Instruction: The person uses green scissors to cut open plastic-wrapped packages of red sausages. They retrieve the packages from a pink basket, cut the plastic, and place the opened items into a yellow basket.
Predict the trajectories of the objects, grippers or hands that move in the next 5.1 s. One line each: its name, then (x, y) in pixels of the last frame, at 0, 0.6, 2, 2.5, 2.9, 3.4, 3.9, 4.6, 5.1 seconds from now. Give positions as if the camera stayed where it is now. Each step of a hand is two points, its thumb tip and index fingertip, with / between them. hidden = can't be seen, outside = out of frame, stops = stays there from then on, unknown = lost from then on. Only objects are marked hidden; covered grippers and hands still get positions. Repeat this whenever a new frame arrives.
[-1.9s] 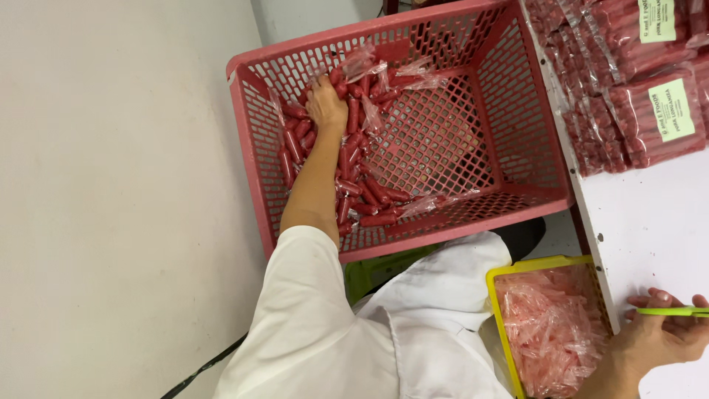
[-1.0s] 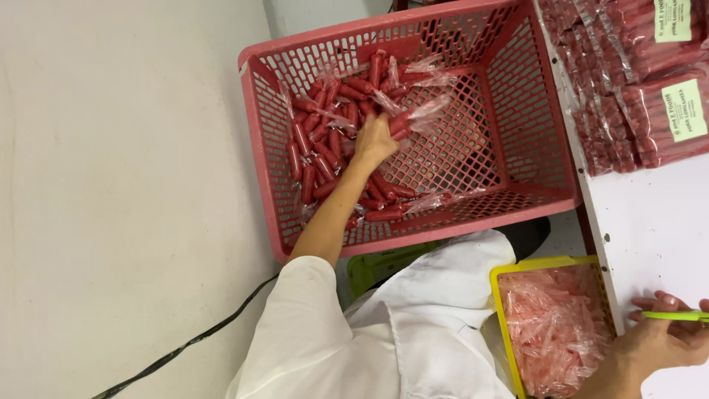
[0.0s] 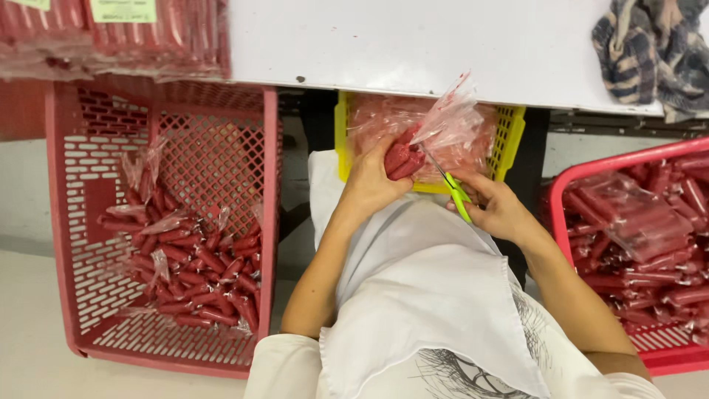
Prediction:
green-handled scissors: (451, 186) (454, 184) (459, 200) (465, 203) (449, 189) (445, 180) (460, 182) outside (535, 184)
bunch of wrapped red sausages: (403, 156) (415, 163) (407, 161) (400, 151) (393, 131) (398, 137) (389, 134) (696, 247) hidden
left hand: (415, 182)/(404, 136) (417, 184)/(414, 145) (412, 190)/(411, 150) (411, 173)/(406, 142) (394, 118)/(401, 108) (401, 123)/(407, 114) (406, 122)/(388, 113) (614, 289)/(645, 249) (374, 154)/(381, 146)
right hand: (460, 206)/(450, 173) (452, 204)/(448, 170) (462, 218)/(455, 188) (466, 222)/(459, 191) (450, 212)/(449, 175) (436, 200)/(446, 166) (468, 181)/(469, 194) outside/(678, 243) unknown

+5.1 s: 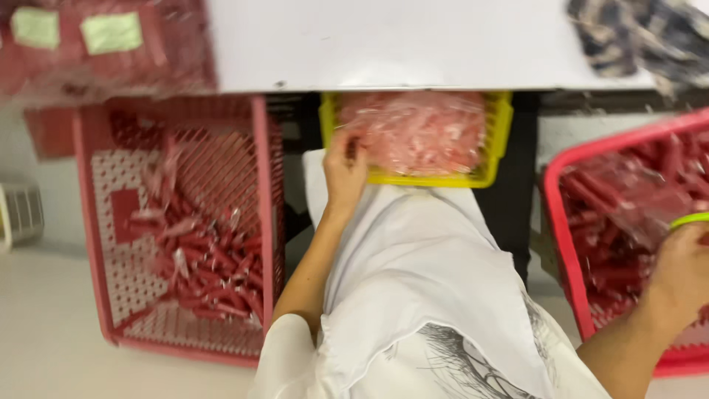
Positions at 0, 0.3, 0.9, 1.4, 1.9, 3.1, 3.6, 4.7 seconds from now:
green-handled scissors: (529, 175) (456, 141) (424, 116) (449, 106) (441, 120) (450, 126) (443, 136) (446, 191)
bunch of wrapped red sausages: hidden hidden hidden (150, 225) (122, 236) (160, 206) (166, 199) (412, 139)
left hand: (364, 148)/(369, 139) (298, 153)/(291, 144) (169, 255)/(155, 245) (155, 222)/(149, 227) (136, 233)/(127, 231) (188, 202)/(150, 202) (182, 203)/(150, 197) (401, 139)/(406, 120)

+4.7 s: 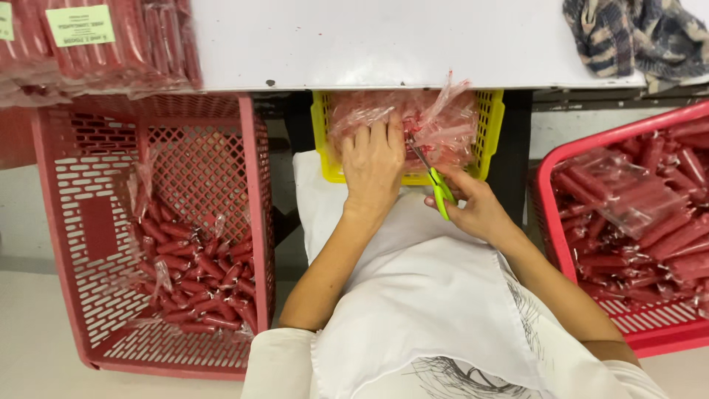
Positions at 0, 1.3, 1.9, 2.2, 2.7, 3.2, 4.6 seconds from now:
bunch of wrapped red sausages: (401, 133) (397, 143) (390, 142) (400, 154) (399, 149) (403, 152) (356, 140)
left hand: (390, 133)/(393, 115) (383, 135)/(390, 123) (390, 155)/(381, 121) (395, 157)/(394, 136) (397, 151)/(402, 148) (403, 154)/(407, 150) (357, 121)/(360, 116)
right hand: (429, 202)/(431, 166) (438, 207)/(435, 174) stops

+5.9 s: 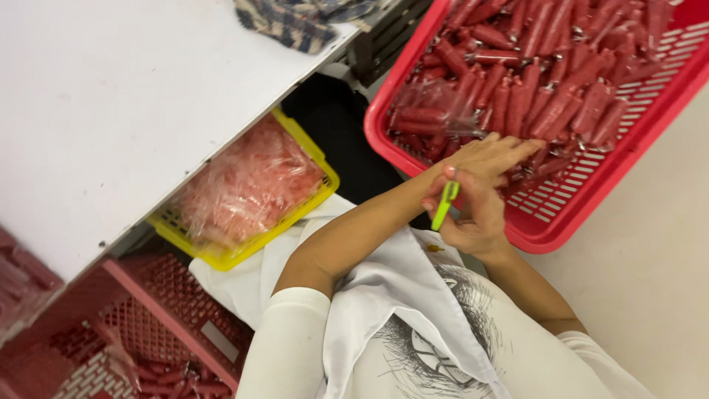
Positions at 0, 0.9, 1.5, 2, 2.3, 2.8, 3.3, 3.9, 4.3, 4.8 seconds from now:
green-handled scissors: (448, 199) (211, 149) (198, 257) (180, 308) (181, 302) (180, 303) (186, 293) (166, 296) (202, 280) (233, 274)
dusty pink plastic basket: (127, 338) (127, 338) (127, 338) outside outside outside outside (165, 398) stops
left hand: (494, 187)/(536, 145) outside outside outside outside (200, 314)/(183, 312) (189, 341)/(183, 335) (194, 330)/(177, 326) (187, 366)/(187, 358) (164, 342)/(132, 340)
right hand: (422, 200)/(442, 165) (215, 153)/(193, 148) (197, 254)/(177, 263) (196, 298)/(161, 315) (200, 291)/(165, 308) (197, 293)/(161, 310) (203, 284)/(169, 298) (187, 298)/(152, 300) (216, 287)/(195, 279) (247, 279)/(225, 273)

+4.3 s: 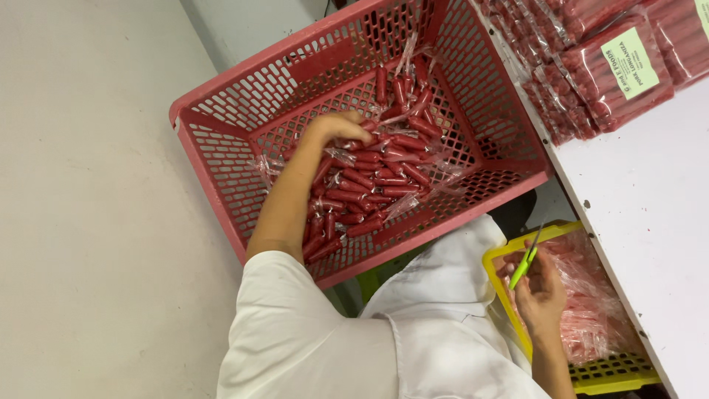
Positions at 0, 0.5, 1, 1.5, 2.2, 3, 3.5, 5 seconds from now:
green-handled scissors: (527, 258) (503, 268) (502, 271) (490, 277) (546, 330) (549, 378) (545, 371) (558, 375)
bunch of wrapped red sausages: hidden (389, 75) (354, 95) (375, 125) (580, 272) (647, 368) (622, 352) (584, 295)
scrap of clear plastic casing: hidden hidden hidden hidden (636, 270) outside stops
left hand: (367, 143)/(366, 135) (381, 101)/(393, 66) (347, 107)/(347, 89) (359, 139)/(375, 116) (576, 262)/(611, 254) (658, 366)/(670, 368) (626, 356)/(642, 364) (606, 306)/(586, 279)
right hand: (517, 271)/(524, 246) (497, 282)/(504, 258) (498, 287)/(505, 260) (490, 294)/(495, 267) (527, 347)/(559, 319) (529, 384)/(560, 368) (526, 378)/(552, 359) (545, 382)/(557, 363)

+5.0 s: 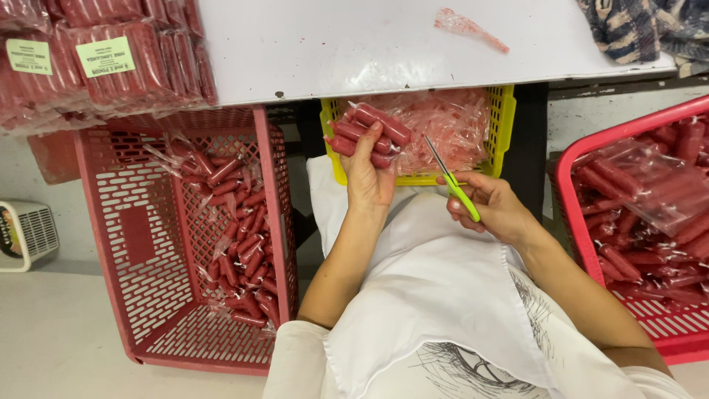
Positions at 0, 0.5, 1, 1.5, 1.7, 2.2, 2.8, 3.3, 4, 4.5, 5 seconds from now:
green-handled scissors: (454, 185) outside (595, 141) (504, 102) (474, 89) (365, 89) (411, 26) (376, 40) (358, 193) (438, 182) (462, 190)
bunch of wrapped red sausages: (370, 134) (675, 167) hidden hidden hidden hidden hidden hidden hidden hidden hidden
bunch of wrapped red sausages: hidden hidden hidden hidden (187, 193) (200, 219) (233, 220) (229, 200) (221, 189) (397, 148) (414, 147)
left hand: (382, 123)/(362, 121) (652, 194)/(669, 134) (442, 93)/(445, 88) (252, 152)/(250, 148) (185, 198)/(179, 191) (195, 219)/(201, 213) (242, 229)/(238, 222) (247, 220)/(236, 190) (244, 188)/(217, 184) (391, 174)/(380, 125) (400, 162)/(407, 132)
right hand: (450, 204)/(445, 178) (700, 196)/(698, 152) unknown

